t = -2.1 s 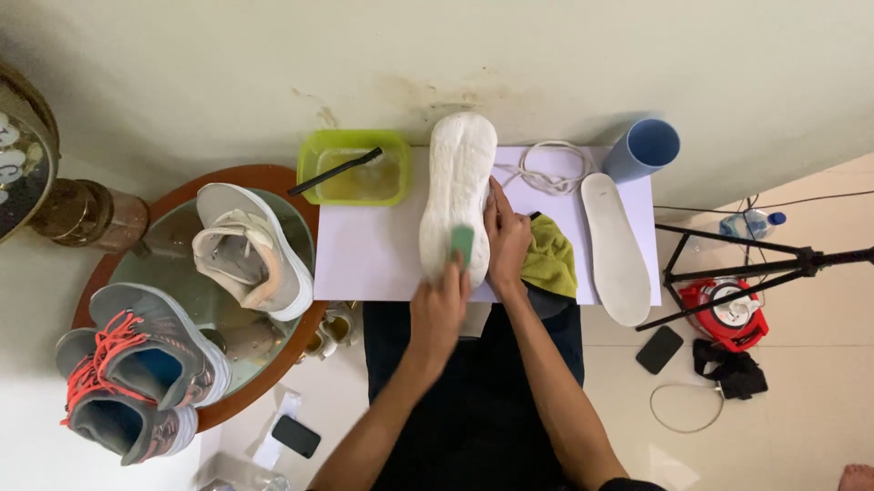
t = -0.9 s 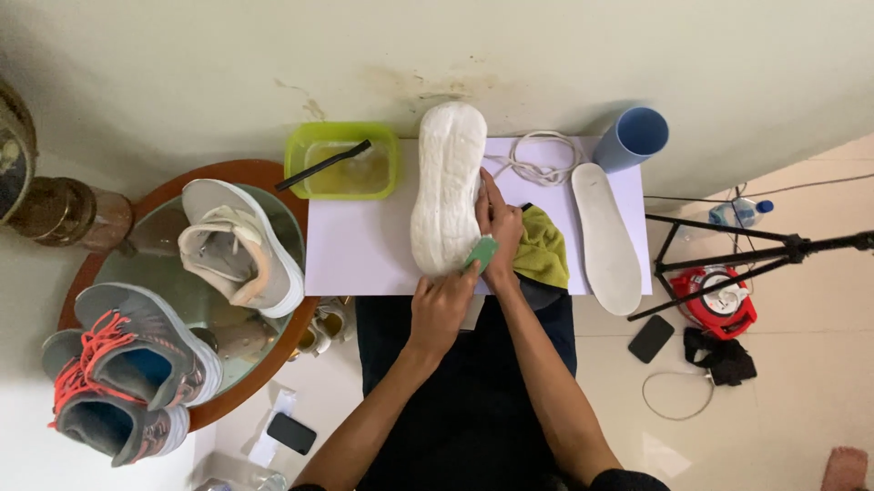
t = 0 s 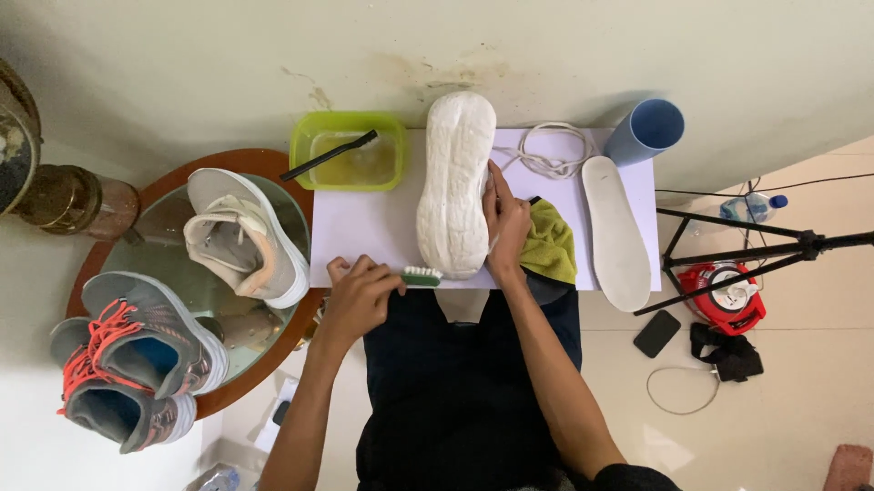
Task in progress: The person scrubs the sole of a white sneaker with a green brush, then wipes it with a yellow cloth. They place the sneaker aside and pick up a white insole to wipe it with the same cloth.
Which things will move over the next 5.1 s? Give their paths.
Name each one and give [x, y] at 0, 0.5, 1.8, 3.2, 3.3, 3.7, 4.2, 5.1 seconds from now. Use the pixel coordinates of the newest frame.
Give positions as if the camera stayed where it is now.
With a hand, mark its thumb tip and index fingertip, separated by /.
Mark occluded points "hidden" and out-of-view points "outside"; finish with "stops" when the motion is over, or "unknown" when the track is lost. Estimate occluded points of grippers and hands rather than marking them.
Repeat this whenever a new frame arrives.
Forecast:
green scrub brush: [412, 278] [416, 270] [377, 152] [374, 171] stops
yellow cloth with black trim: [549, 245] [549, 245] [549, 245] [536, 233] [543, 235] [531, 247] [483, 250] [468, 195]
left hand: [387, 281]/[398, 294] [394, 276]/[406, 288] [378, 171]/[385, 161] [515, 230]/[504, 179] [525, 231]/[513, 169] [512, 260]/[524, 224] [416, 240]/[431, 229] [438, 96]/[421, 95]
right hand: [491, 183]/[490, 161] [492, 183]/[491, 161] [493, 187]/[491, 164] [537, 194]/[531, 176] [544, 187]/[534, 173] [583, 178]/[564, 162] [566, 185]/[551, 173] [542, 111]/[547, 113]

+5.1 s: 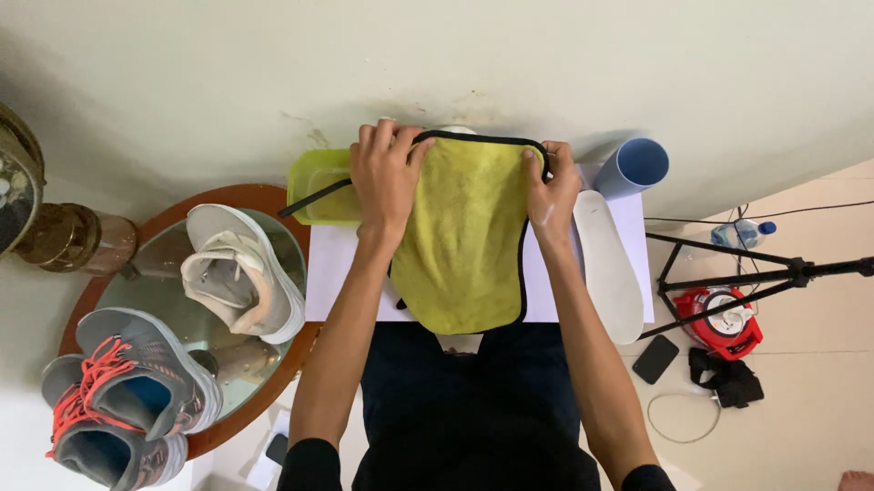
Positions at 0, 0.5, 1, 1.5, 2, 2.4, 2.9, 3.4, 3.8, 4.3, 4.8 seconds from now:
yellow cloth with black trim: [463, 232] [455, 234] [455, 236] [458, 239] [459, 242] [455, 248] [461, 244] [454, 242] [460, 241] stops
left hand: [434, 139]/[417, 138] [431, 141]/[430, 130] [434, 133]/[435, 135] [438, 128]/[436, 133] [427, 134]/[432, 135] [444, 180]/[426, 140] [429, 229]/[429, 206] [408, 234]/[406, 211] [412, 226]/[413, 202] [454, 179]/[425, 150] [455, 161]/[430, 131]
right hand: [534, 151]/[538, 153] [487, 160]/[490, 138] [483, 136]/[483, 137] [494, 130]/[493, 136] [494, 153]/[495, 126] [460, 174]/[467, 133] [468, 170]/[470, 131] [449, 171]/[463, 130] [461, 178]/[498, 134] [457, 224]/[485, 176] [462, 258]/[479, 213]

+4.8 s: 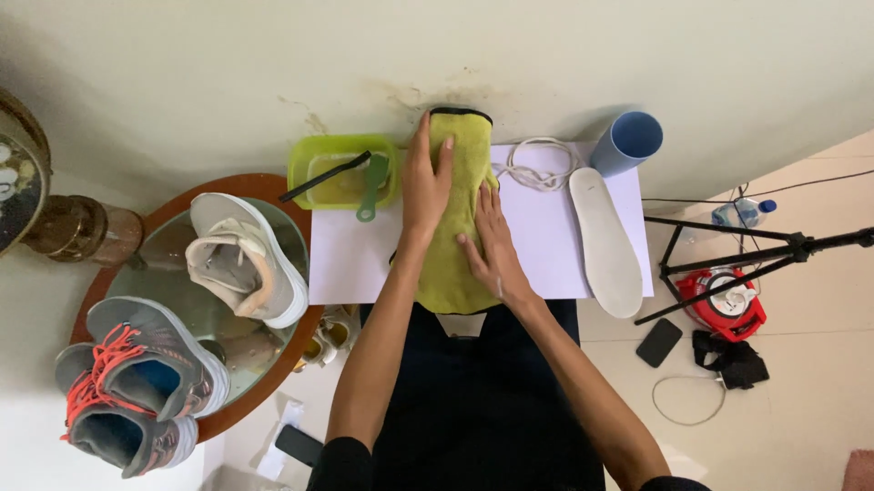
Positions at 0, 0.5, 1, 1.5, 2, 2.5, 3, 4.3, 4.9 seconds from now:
left hand: [449, 139]/[425, 110] [446, 145]/[426, 107] [446, 158]/[434, 110] [445, 261]/[423, 200] [449, 285]/[415, 217] [453, 281]/[414, 218] [452, 279]/[411, 217] [429, 243]/[425, 208] [428, 259]/[415, 214]
right hand: [459, 235]/[475, 190] [465, 170]/[490, 139] [472, 204]/[481, 171] [484, 204]/[487, 170] [453, 245]/[481, 194] [519, 194]/[508, 160] [504, 225]/[503, 186] [477, 245]/[483, 191] [480, 264]/[486, 206]

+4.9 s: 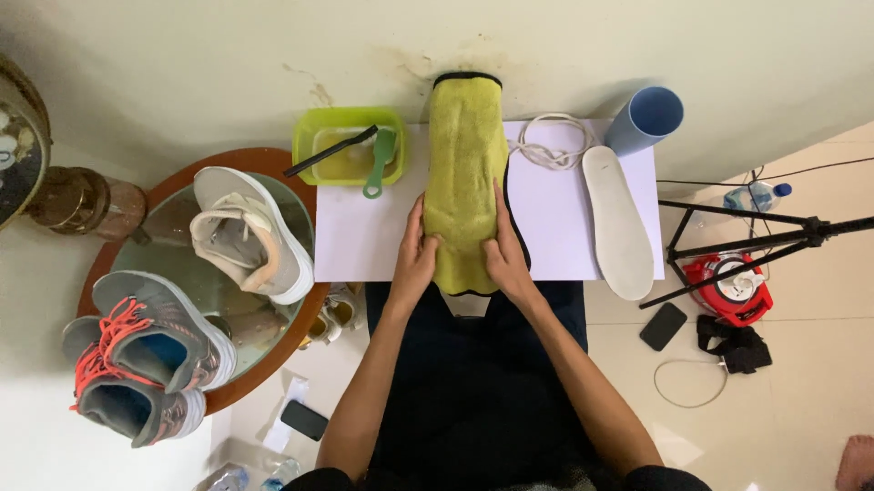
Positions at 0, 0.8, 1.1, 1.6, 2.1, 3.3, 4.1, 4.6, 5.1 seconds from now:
left hand: [436, 235]/[422, 189] [438, 234]/[421, 189] [456, 260]/[418, 184] [439, 260]/[420, 190] [431, 254]/[417, 190] [434, 127]/[436, 154] [434, 145]/[439, 141] [441, 163]/[432, 135] [443, 163]/[431, 135]
right hand: [488, 241]/[496, 181] [492, 241]/[493, 182] [471, 258]/[496, 177] [484, 257]/[492, 180] [499, 248]/[490, 181] [475, 164]/[489, 175] [482, 159]/[490, 169] [486, 158]/[487, 168] [479, 167]/[490, 168]

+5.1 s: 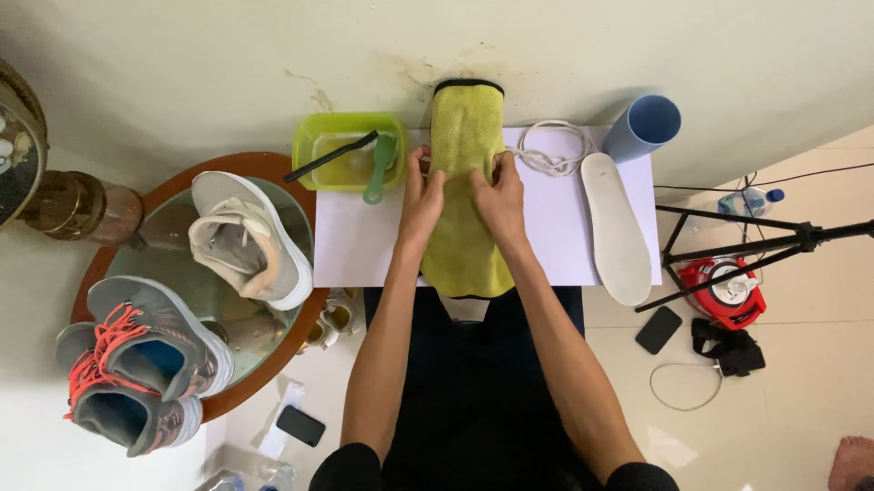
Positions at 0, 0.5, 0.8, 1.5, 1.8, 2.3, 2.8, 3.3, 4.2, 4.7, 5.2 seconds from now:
left hand: [444, 170]/[431, 142] [451, 168]/[422, 141] [432, 168]/[425, 140] [437, 191]/[425, 154] [445, 193]/[427, 153] [451, 163]/[425, 146] [464, 98]/[436, 113] [441, 86]/[427, 88] [469, 85]/[430, 102] [438, 103]/[445, 122] [432, 105]/[431, 125]
right hand: [478, 175]/[489, 175] [469, 179]/[484, 176] [487, 172]/[486, 174] [476, 197]/[484, 177] [476, 199]/[483, 178] [481, 188]/[481, 175] [470, 108]/[494, 130] [505, 91]/[495, 124] [467, 88]/[475, 121] [499, 107]/[484, 121] [495, 103]/[488, 96]

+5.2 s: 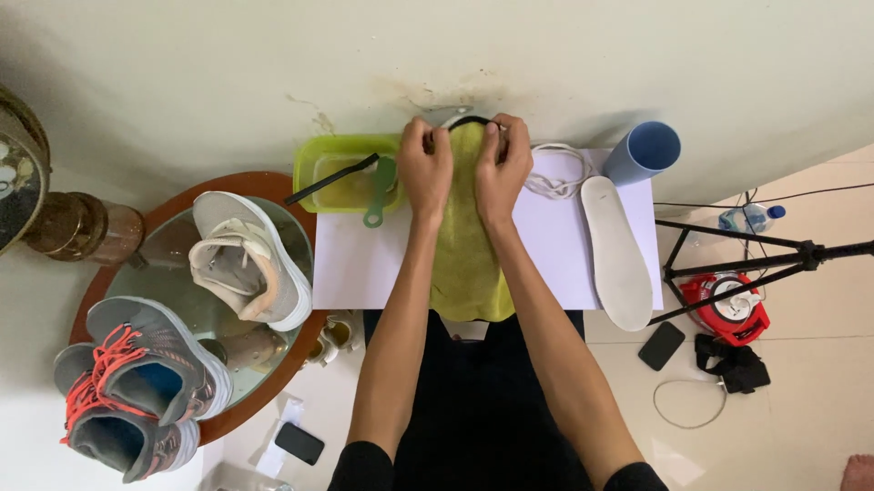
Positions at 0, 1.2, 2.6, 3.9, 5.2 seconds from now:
yellow cloth with black trim: [466, 221] [470, 219] [470, 243] [479, 269] [540, 248]
white sneaker: hidden hidden [473, 138] [473, 138] [469, 208]
left hand: [434, 129]/[433, 148] [453, 112]/[456, 111] [457, 144]/[466, 148] [530, 270]/[542, 269] [508, 238]/[445, 174]
right hand: [497, 127]/[490, 121] [496, 114]/[492, 114] [504, 142]/[491, 151] [542, 262]/[517, 207] [524, 235]/[508, 204]

